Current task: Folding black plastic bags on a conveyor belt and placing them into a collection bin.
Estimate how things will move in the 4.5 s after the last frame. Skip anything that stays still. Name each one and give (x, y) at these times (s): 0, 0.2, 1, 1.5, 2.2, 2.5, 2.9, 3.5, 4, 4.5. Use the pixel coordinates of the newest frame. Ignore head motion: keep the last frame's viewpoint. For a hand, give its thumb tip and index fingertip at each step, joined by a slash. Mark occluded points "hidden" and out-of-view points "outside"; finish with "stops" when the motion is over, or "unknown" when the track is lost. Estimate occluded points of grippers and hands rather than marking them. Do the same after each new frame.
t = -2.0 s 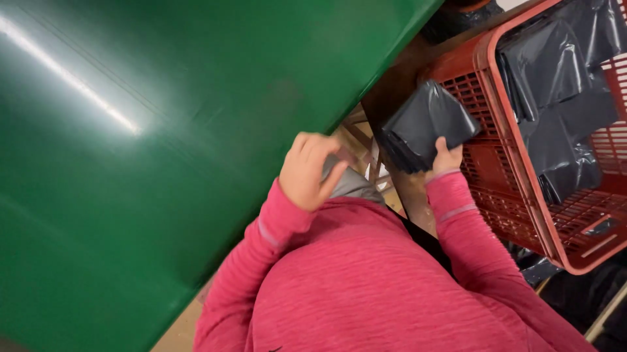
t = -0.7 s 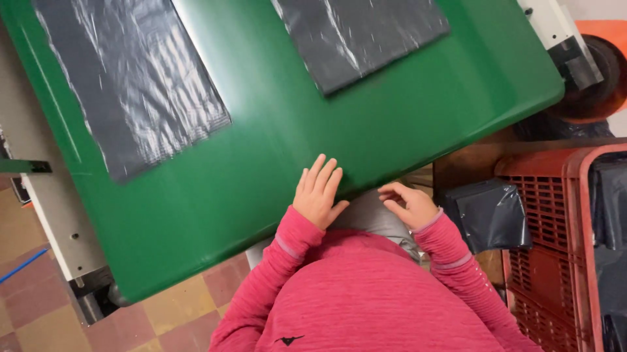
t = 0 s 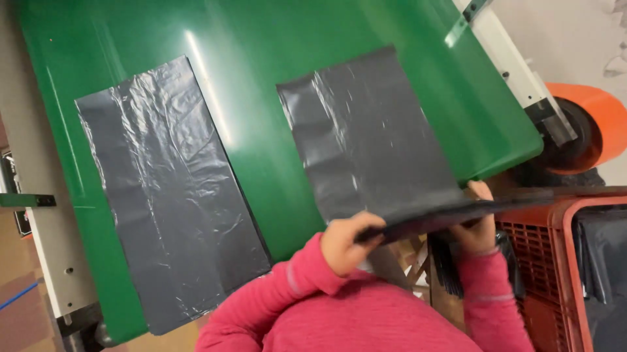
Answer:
black plastic bag: (377, 156) (378, 151) (371, 141) (361, 161) (373, 172) (380, 166) (383, 163) (380, 183) stops
black plastic bag: (168, 191) (168, 191) (168, 191) (168, 191) (168, 191) (168, 191) (168, 191) (171, 228) (155, 236) (201, 203)
left hand: (379, 238)/(382, 226) (318, 133)/(320, 132) (353, 141)/(339, 120) (271, 151)/(311, 144) (344, 224)/(342, 217) (345, 161)/(348, 169) (361, 161)/(349, 156) (199, 282)/(192, 265) (185, 304)/(178, 295) (152, 210)/(148, 205)
right hand: (443, 217)/(472, 185) (429, 169)/(442, 140) (387, 97)/(392, 71) (417, 168)/(411, 165) (356, 228)/(344, 215) (388, 203)/(380, 202) (392, 176)/(403, 166) (293, 264)/(281, 213) (252, 266)/(238, 261) (272, 161)/(272, 153)

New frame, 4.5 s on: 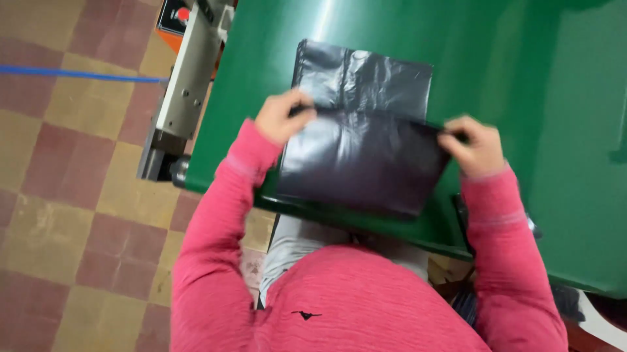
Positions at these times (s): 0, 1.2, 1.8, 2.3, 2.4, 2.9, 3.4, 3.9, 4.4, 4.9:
black plastic bag: (361, 137) (352, 137) (387, 159) (393, 159) (395, 160) (525, 214) (517, 209) (576, 346) (531, 345) (532, 334)
left hand: (313, 115)/(310, 108) (285, 114)/(282, 100) (355, 162)/(351, 170) (377, 141)/(368, 129) (384, 139)/(375, 122) (504, 184)/(498, 174) (505, 187)/(497, 167) (608, 346)/outside (529, 332)/(534, 328) (523, 331)/(528, 326)
right hand: (442, 138)/(446, 130) (391, 167)/(390, 161) (357, 204)/(353, 188) (401, 181)/(398, 166) (400, 180)/(396, 166) (524, 221)/(579, 223) (531, 216)/(591, 214) (555, 351)/(572, 350) outside (520, 345)/(507, 347)

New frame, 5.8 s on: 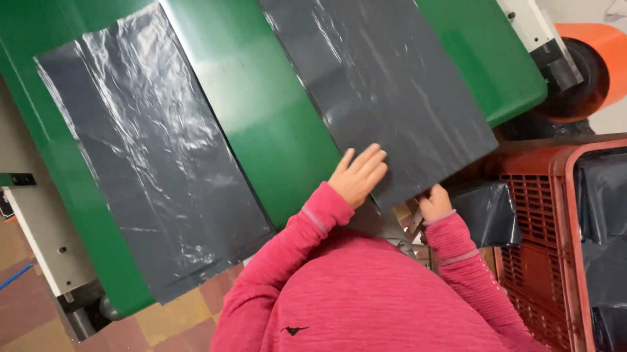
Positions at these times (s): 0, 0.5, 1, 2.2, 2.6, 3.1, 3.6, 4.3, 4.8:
black plastic bag: (387, 88) (379, 84) (350, 66) (346, 73) (350, 93) (358, 88) (368, 112) (397, 140) (397, 140)
black plastic bag: (152, 152) (152, 152) (152, 152) (152, 152) (152, 152) (152, 152) (152, 152) (152, 152) (187, 184)
left hand: (367, 182)/(383, 165) (367, 172)/(386, 154) (279, 27)/(284, 38) (347, 65)/(341, 54) (273, 85)/(296, 81) (349, 98)/(346, 64) (350, 156)/(350, 153) (327, 166)/(311, 136) (157, 267)/(151, 266)
right hand: (418, 192)/(414, 182) (440, 158)/(461, 138) (407, 55)/(433, 22) (367, 11)/outside (408, 85)/(398, 81) (340, 85)/(350, 49) (352, 163)/(341, 146) (382, 166)/(400, 144) (241, 251)/(213, 231)

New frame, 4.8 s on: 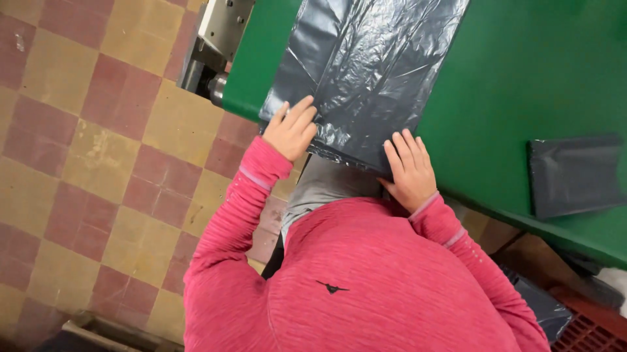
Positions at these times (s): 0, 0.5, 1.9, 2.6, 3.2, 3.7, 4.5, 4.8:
black plastic bag: (362, 78) (412, 95) (402, 98) (432, 116) (569, 190) (595, 188) outside (553, 325)
left hand: (307, 131)/(309, 126) (313, 170)/(320, 158) (335, 83)/(325, 58) (408, 64)/(410, 92) (560, 175)/(553, 156) (615, 168)/(602, 142) outside (546, 261)/(551, 255)
right hand: (380, 178)/(386, 142) (447, 213)/(444, 201) (449, 134)/(448, 120) (431, 154)/(427, 145) (582, 209)/(620, 206) (626, 206)/outside outside outside

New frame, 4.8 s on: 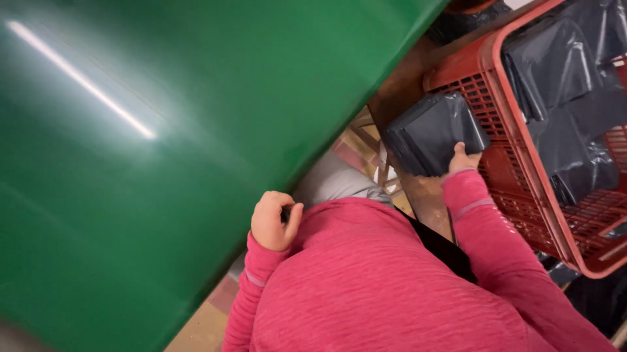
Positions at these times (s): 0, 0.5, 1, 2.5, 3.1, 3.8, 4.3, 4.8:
black plastic bag: (441, 132) (430, 142) stops
black plastic bag: hidden (169, 33) (228, 67) (205, 52) (208, 79) (216, 98) (241, 99) (259, 127)
left hand: (300, 204)/(291, 204) (285, 208)/(257, 183) (269, 163)/(272, 147) (139, 58)/(102, 46) (124, 108)/(166, 84) (214, 156)/(210, 156) (210, 107)/(207, 114) (201, 252)/(201, 250)
right hand: (467, 140)/(481, 143) (352, 186)/(353, 185) (330, 153)/(319, 144) outside (258, 53)/(247, 52) (224, 160)/(197, 137) (268, 103)/(257, 98) (285, 199)/(284, 195)

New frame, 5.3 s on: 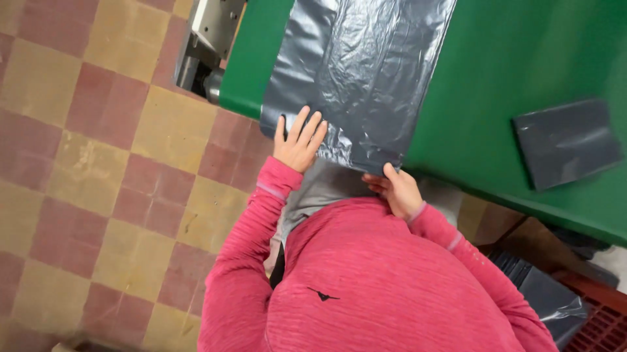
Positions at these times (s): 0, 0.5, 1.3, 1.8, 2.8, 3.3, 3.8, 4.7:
black plastic bag: (353, 78) (410, 71) (385, 68) (377, 75) (400, 92) (427, 105) (589, 126) outside
left hand: (316, 146)/(323, 124) (344, 115)/(355, 102) (370, 8)/outside (293, 24)/(325, 37) (374, 67)/(363, 83) (416, 86)/(411, 74) (603, 89)/(587, 77) outside
right hand: (390, 164)/(374, 166) (534, 154)/(512, 139) (429, 30)/(435, 16) (423, 98)/(425, 88) (420, 116)/(413, 112) (442, 133)/(457, 119) outside outside

